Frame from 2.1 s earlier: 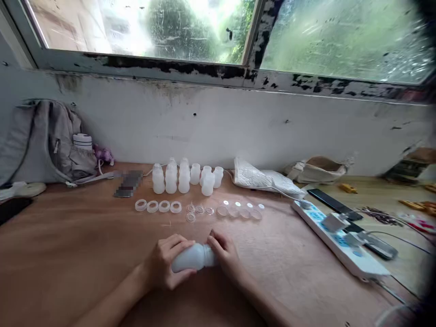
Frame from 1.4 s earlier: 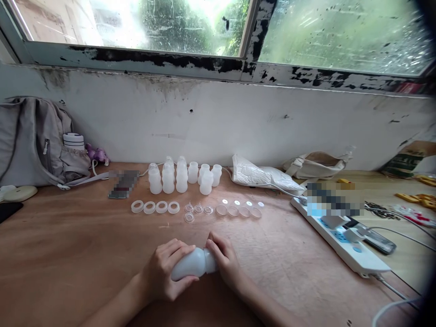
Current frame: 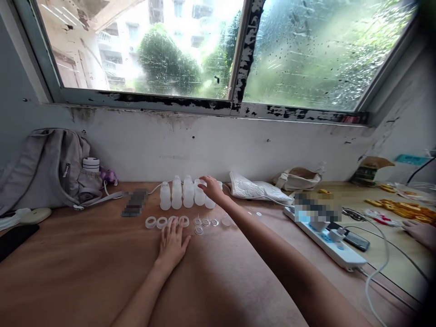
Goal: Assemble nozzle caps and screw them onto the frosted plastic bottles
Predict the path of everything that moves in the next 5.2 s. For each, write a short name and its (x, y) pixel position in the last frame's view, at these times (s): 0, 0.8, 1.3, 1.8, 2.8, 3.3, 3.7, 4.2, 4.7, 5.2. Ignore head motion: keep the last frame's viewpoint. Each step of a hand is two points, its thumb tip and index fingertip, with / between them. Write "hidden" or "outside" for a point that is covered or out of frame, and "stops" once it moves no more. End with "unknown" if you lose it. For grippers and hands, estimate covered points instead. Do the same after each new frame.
white screw collar ring: (184, 221) (184, 229) (191, 240) (193, 238) (199, 237) (198, 240) stops
clear silicone nozzle: (198, 230) (198, 230) (205, 231) (199, 238) (199, 237) (197, 241) stops
left hand: (187, 235)/(184, 219) (186, 237)/(185, 230) (193, 244)/(194, 235) (193, 245)/(195, 231) (199, 245)/(199, 232) (196, 244)/(198, 233) (195, 246)/(198, 236) (194, 248)/(196, 238) (194, 246)/(196, 239) (197, 239)/(197, 239)
right hand: (199, 185)/(198, 180) (206, 201)/(203, 198) (204, 232)/(203, 227) (203, 241)/(199, 234) (204, 236)/(201, 231) (199, 243)/(196, 235) (200, 244)/(196, 238) (200, 246)/(197, 239) (200, 245)/(199, 242) (198, 237)/(198, 240)

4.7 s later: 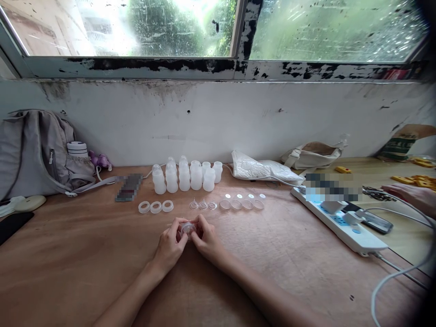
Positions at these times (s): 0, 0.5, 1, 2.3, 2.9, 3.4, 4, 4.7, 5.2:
left hand: (187, 232)/(188, 225) (188, 225)/(190, 224) (189, 227)/(188, 232) (190, 227)/(187, 232) (188, 229)/(188, 223) (187, 228)/(188, 225) (186, 222)/(188, 222) (182, 219)/(187, 220) (185, 224)/(185, 233)
right hand: (193, 231)/(191, 228) (190, 224)/(191, 226) (190, 226)/(195, 232) (189, 226)/(192, 231) (190, 228)/(189, 224) (190, 227)/(190, 226) (195, 218)/(192, 214) (194, 222)/(193, 225) (190, 226)/(193, 235)

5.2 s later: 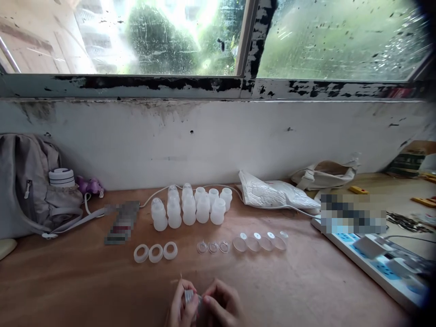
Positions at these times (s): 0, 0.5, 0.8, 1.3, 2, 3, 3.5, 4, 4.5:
frosted plastic bottle: (200, 194) (200, 194) (200, 194) (200, 194) hidden (225, 288) (219, 285) (207, 293) (209, 296)
white screw collar ring: (189, 298) (193, 300) (192, 294) (193, 299) (187, 292) (193, 295) (190, 292) (194, 305) (197, 303)
clear silicone nozzle: (196, 297) (196, 296) (193, 290) (191, 292) (185, 286) (186, 295) (183, 293) (187, 298) (190, 304)
left hand: (195, 290)/(195, 297) (200, 304)/(195, 295) (199, 294)/(197, 280) (201, 297)/(198, 280) (191, 288)/(189, 275) (192, 295)/(191, 282) (188, 295)/(186, 279) (201, 309)/(191, 292) (206, 313)/(193, 300)
right hand: (203, 294)/(206, 304) (204, 287)/(205, 295) (208, 280)/(208, 288) (219, 238)/(216, 241) unknown

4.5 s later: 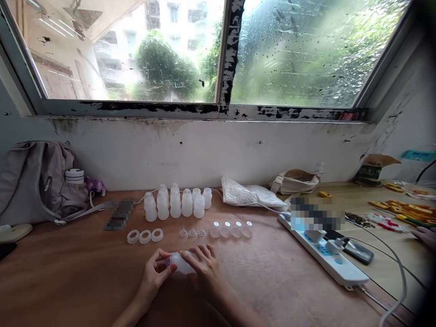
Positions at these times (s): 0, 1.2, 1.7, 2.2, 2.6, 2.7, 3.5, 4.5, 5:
frosted plastic bottle: (183, 263) (183, 269) (182, 282) (185, 288) (191, 297) (193, 298) (188, 272) (173, 241) (170, 236)
white screw collar ring: (171, 261) (172, 257) (169, 261) (174, 259) (181, 263) (182, 263) (180, 246) (187, 232) (186, 229)
clear silicone nozzle: (166, 261) hidden (165, 254) (171, 252) (178, 253) (179, 253) (178, 238) (193, 228) (191, 226)
clear dome cap: (215, 231) (215, 231) (215, 231) (215, 231) (215, 231) (215, 231) (215, 231) (208, 210) (194, 221)
left hand: (177, 265)/(170, 261) (165, 252)/(171, 243) (176, 251)/(172, 242) (187, 253)/(180, 239) (192, 260)/(190, 243) (192, 260)/(191, 243) (179, 240)/(182, 232) (183, 241)/(182, 234) (180, 239)/(179, 228)
right hand: (192, 272)/(180, 252) (179, 282)/(178, 257) (173, 282)/(184, 266) (176, 299)/(174, 289) (193, 302)/(178, 302) (195, 300)/(178, 303) (184, 262)/(176, 275) (210, 210)/(210, 209) (197, 217)/(194, 216)

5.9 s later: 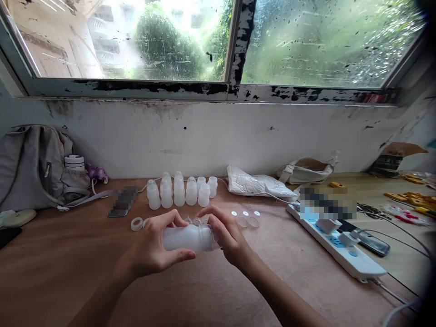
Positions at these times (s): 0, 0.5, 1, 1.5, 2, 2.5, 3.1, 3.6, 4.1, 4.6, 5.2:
frosted plastic bottle: (181, 239) (175, 244) (198, 162) (190, 179) stops
white screw collar ring: (204, 238) (198, 243) (214, 164) hidden hidden hidden hidden hidden hidden hidden hidden
clear silicone nozzle: (213, 238) (218, 194) (221, 165) hidden hidden hidden hidden hidden hidden hidden hidden
clear dome cap: (214, 238) (206, 242) (221, 165) hidden hidden hidden hidden hidden hidden hidden hidden
white screw collar ring: (160, 224) (160, 224) (160, 224) (160, 224) (159, 223) (165, 225) (186, 228) (191, 228) (194, 225) (194, 222) (193, 229)
clear silicone nozzle: (207, 223) (207, 223) (207, 223) (207, 223) (207, 223) (207, 223) (208, 220) (196, 225) (196, 223) (194, 222) (194, 229)
left hand: (195, 254)/(182, 234) (188, 261)/(178, 239) (163, 207)/(159, 185) (162, 234)/(164, 218) (162, 227)/(165, 221) (167, 229)/(172, 219) (187, 235)/(190, 226) (193, 236)/(193, 223) (196, 234)/(196, 216) (194, 227)/(196, 216) (191, 233)/(195, 226)
right hand: (209, 217)/(200, 225) (200, 221)/(197, 231) (217, 166)/(219, 160) (190, 170)/(193, 165) (188, 175)/(190, 173) (205, 184)/(203, 187) (209, 221)/(206, 214) (200, 232)/(191, 221) (199, 221)/(198, 214) (196, 222)/(198, 220) (199, 234)/(197, 228)

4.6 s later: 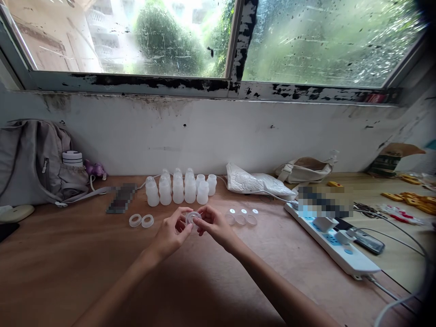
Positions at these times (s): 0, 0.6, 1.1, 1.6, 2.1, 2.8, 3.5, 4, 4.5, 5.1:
frosted plastic bottle: (202, 193) (202, 193) (202, 193) (202, 193) (202, 193) (202, 193) (202, 193) (202, 193) (203, 193) (198, 222)
white screw collar ring: (192, 219) (191, 225) (191, 222) (192, 224) (192, 223) (192, 223) (188, 220) (184, 229) (178, 221) (170, 216)
clear silicone nozzle: (193, 219) (192, 225) (192, 220) (192, 222) (192, 222) (192, 222) (192, 219) (185, 226) (174, 221) (166, 216)
left hand: (193, 223)/(194, 213) (190, 230)/(193, 223) (191, 219)/(193, 222) (193, 221)/(191, 227) (192, 225)/(189, 231) (190, 226)/(191, 221) (189, 223)/(191, 215) (190, 232)/(191, 226) (181, 219)/(180, 217) (168, 212)/(170, 212)
right hand: (194, 219)/(197, 216) (197, 231)/(196, 225) (193, 219)/(194, 221) (193, 221)/(196, 226) (194, 225)/(196, 228) (193, 228)/(193, 220) (196, 218)/(197, 219) (200, 210)/(202, 215) (201, 201)/(205, 194) (203, 230)/(203, 214)

